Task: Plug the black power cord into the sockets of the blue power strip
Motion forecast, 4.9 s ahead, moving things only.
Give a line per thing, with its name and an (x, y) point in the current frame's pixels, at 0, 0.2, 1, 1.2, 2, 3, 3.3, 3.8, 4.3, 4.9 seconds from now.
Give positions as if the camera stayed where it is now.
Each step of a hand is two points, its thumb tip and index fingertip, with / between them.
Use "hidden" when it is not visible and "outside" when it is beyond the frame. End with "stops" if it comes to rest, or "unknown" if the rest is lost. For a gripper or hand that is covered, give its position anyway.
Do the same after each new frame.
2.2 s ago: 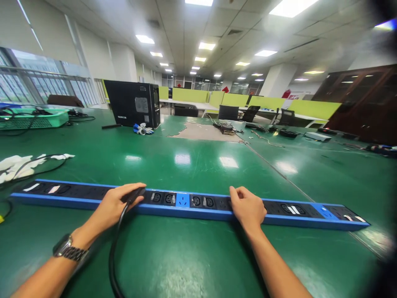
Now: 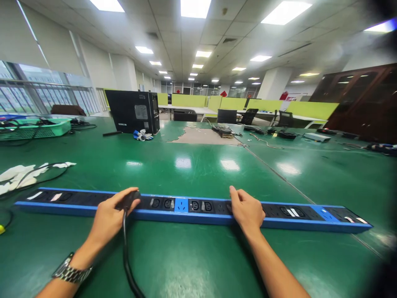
black power cord with plug: (128, 202) (129, 203) (180, 203) (178, 204) (178, 203) (230, 205) (227, 204) (226, 208) (226, 207) (119, 207)
left hand: (141, 201)/(139, 190) (142, 204)/(141, 194) (184, 205)/(185, 195) (184, 206)/(184, 196) (185, 204)/(181, 195) (189, 212)/(186, 220) (192, 214)/(189, 222) (201, 218)/(203, 216) (239, 202)/(235, 196) (137, 200)/(139, 195)
right hand: (231, 188)/(232, 203) (231, 188)/(232, 203) (230, 189)/(231, 203) (230, 189)/(231, 202) (224, 190)/(225, 199) (226, 202)/(222, 199) (223, 202)/(221, 200) (216, 204)/(216, 201) (235, 186)/(233, 199) (235, 185)/(231, 196)

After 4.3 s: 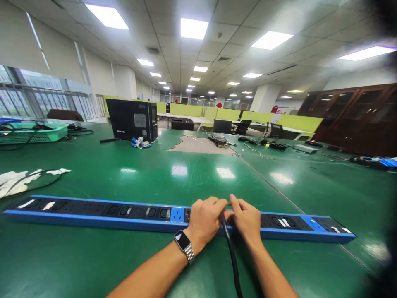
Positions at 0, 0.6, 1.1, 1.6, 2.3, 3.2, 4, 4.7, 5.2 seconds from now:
black power cord with plug: (221, 215) (117, 215) (136, 214) (136, 210) (185, 212) (177, 217) (219, 217) (202, 213) (180, 214)
left hand: (234, 211)/(230, 205) (134, 208)/(137, 203) (146, 211)/(148, 205) (149, 205)/(145, 206) (193, 205)/(184, 209) (173, 223)/(175, 203) (180, 230)/(176, 202) (175, 227)/(166, 202) (180, 227)/(182, 199)
right hand: (230, 194)/(228, 208) (230, 194)/(226, 205) (229, 194)/(225, 203) (227, 195)/(224, 206) (227, 195)/(225, 206) (174, 215)/(174, 203) (212, 217)/(211, 209) (194, 212)/(197, 204) (183, 222)/(180, 203)

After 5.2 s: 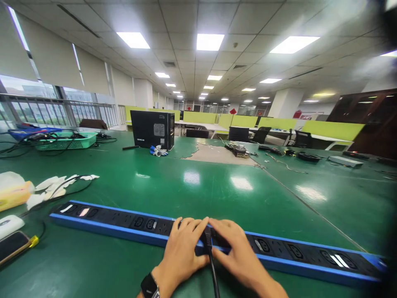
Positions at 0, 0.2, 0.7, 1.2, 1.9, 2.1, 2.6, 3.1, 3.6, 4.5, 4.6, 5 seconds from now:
black power cord with plug: (208, 235) (204, 231) (161, 230) (206, 235) (210, 235) (210, 234) (266, 235) (267, 240) (260, 244) (259, 245) (252, 236) (175, 221)
left hand: (209, 251)/(210, 218) (204, 229)/(206, 219) (167, 229)/(169, 218) (209, 236)/(210, 224) (198, 241)/(203, 214) (198, 241)/(204, 214) (210, 246)/(204, 211) (210, 245)/(204, 211) (210, 247)/(205, 212) (256, 241)/(263, 231) (245, 232)/(250, 222) (181, 221)/(177, 208)
right hand: (212, 245)/(207, 222) (214, 250)/(213, 225) (213, 251)/(213, 225) (213, 253)/(213, 225) (203, 238)/(203, 221) (205, 236)/(204, 222) (256, 233)/(253, 223) (260, 237)/(259, 231) (249, 240)/(250, 231) (253, 251)/(254, 232) (249, 252)/(254, 232) (245, 254)/(255, 231)

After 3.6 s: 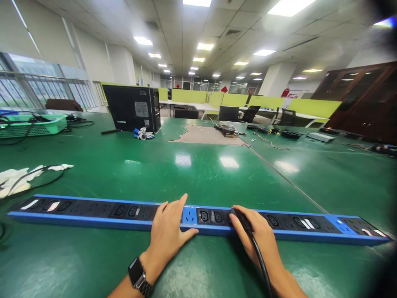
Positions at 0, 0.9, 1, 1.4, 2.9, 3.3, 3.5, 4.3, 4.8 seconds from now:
black power cord with plug: (241, 219) (241, 220) (234, 215) (156, 207) (192, 219) (229, 221) (237, 219) (136, 210) (158, 215)
left hand: (194, 226)/(189, 195) (237, 217)/(245, 208) (228, 211)/(233, 201) (163, 208)/(159, 194) (191, 219)/(197, 209) (228, 222)/(229, 210) (235, 219)/(239, 214) (146, 209)/(145, 197) (167, 215)/(167, 202)
right hand: (232, 216)/(232, 208) (234, 225)/(237, 208) (231, 226)/(237, 207) (227, 228)/(237, 207) unknown

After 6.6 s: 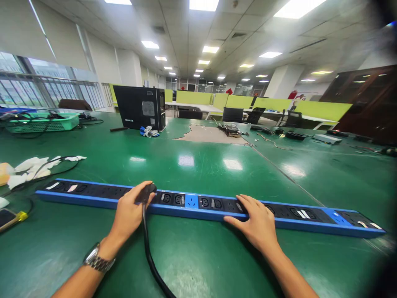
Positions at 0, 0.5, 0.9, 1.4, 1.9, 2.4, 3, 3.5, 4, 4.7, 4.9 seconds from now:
black power cord with plug: (146, 195) (151, 197) (167, 193) (195, 204) (236, 206) (225, 194) (146, 194) (162, 195) (196, 200) (238, 205) (239, 205)
left hand: (157, 193)/(154, 183) (155, 199)/(158, 192) (172, 193)/(173, 183) (195, 204)/(200, 197) (234, 208)/(237, 201) (225, 195)/(225, 184) (156, 196)/(156, 187) (169, 196)/(169, 186) (191, 201)/(198, 196) (235, 207)/(238, 204) (234, 206)/(237, 203)

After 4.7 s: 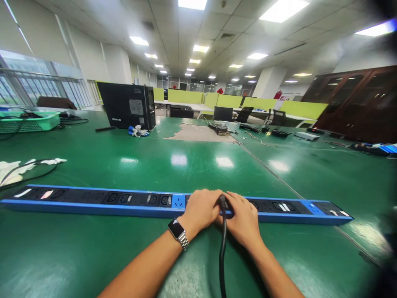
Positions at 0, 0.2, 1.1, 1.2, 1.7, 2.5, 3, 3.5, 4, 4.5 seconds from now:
black power cord with plug: (223, 203) (224, 202) (125, 202) (130, 203) (175, 202) (223, 204) (213, 200) (218, 196) (123, 202) (133, 201)
left hand: (219, 205)/(222, 202) (218, 204)/(222, 201) (137, 201)/(139, 191) (139, 203)/(142, 193) (180, 202)/(181, 194) (220, 203)/(224, 198) (218, 200)/(218, 195) (218, 198)/(220, 188) (133, 200)/(131, 189) (140, 203)/(142, 194)

